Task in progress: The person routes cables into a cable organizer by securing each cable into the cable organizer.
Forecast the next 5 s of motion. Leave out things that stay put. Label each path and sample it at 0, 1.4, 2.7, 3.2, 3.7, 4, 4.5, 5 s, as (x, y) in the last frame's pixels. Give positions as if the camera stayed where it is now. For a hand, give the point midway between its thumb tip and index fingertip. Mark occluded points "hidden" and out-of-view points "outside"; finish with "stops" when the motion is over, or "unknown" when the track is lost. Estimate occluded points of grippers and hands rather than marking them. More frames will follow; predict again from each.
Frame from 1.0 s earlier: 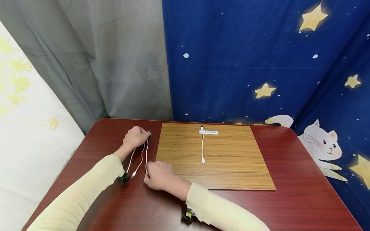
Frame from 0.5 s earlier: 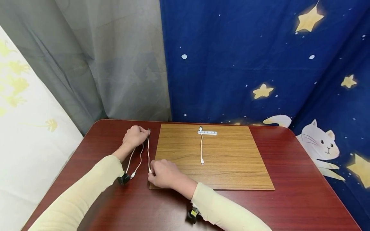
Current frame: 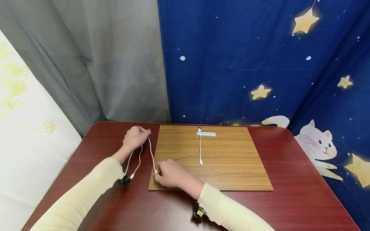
short white USB cable: (151, 151) (160, 150) (167, 148) (169, 147) (171, 146) (171, 146) (174, 146) (176, 145)
left hand: (145, 133) (152, 131) (159, 128) (162, 127) (164, 126) (165, 126) (168, 126) (171, 126)
right hand: (154, 176) (163, 175) (170, 172) (172, 171) (174, 171) (174, 171) (176, 171) (179, 171)

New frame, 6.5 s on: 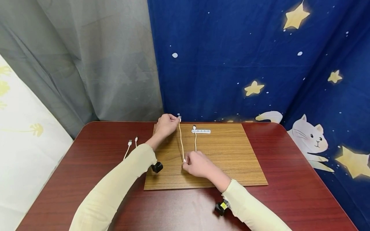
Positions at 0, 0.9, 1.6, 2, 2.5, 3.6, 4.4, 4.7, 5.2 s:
short white USB cable: (182, 141) (185, 140) (190, 139) (192, 138) (195, 138) (198, 140) (199, 143) stops
left hand: (175, 121) (179, 121) (185, 120) (188, 119) (190, 119) (193, 122) (194, 125) stops
right hand: (183, 166) (186, 166) (189, 165) (191, 164) (194, 163) (198, 161) stops

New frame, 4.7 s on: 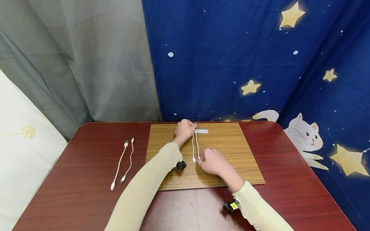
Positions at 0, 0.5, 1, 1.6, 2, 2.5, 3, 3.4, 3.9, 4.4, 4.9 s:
left hand: (192, 126) (192, 126) (192, 126) (192, 127) (192, 127) (186, 123) (176, 126) (170, 129) (152, 134) (140, 137) (131, 138)
right hand: (198, 162) (198, 162) (197, 162) (197, 162) (197, 163) (196, 160) (190, 158) (183, 158) (177, 160) (169, 164) (160, 169)

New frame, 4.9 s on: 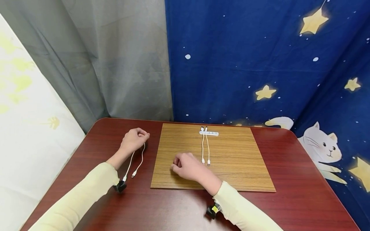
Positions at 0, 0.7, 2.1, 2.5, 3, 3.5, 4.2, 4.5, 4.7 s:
right hand: (170, 167) (153, 172) (132, 174) (132, 175) (133, 177) (134, 177) (135, 177) stops

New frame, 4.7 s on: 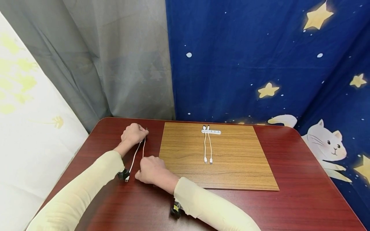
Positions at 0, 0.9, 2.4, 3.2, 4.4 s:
short white USB cable: (143, 152) (145, 150) (151, 147) (155, 146) (163, 146)
left hand: (141, 134) (142, 131) (146, 128) (150, 127) (156, 127)
right hand: (139, 174) (144, 174) (152, 170) (157, 169) (166, 170)

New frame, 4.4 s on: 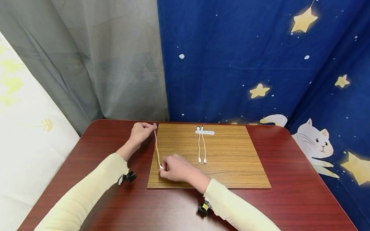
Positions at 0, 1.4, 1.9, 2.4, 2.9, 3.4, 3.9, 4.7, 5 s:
short white USB cable: (157, 148) (165, 147) (169, 146) (172, 145) (175, 143) (176, 143) (180, 142) (185, 142) (188, 142)
left hand: (150, 128) (159, 127) (163, 126) (166, 125) (169, 125) (171, 124) (174, 124) (181, 124) (183, 123)
right hand: (160, 171) (168, 170) (171, 169) (174, 168) (177, 168) (178, 167) (182, 167) (187, 166) (189, 165)

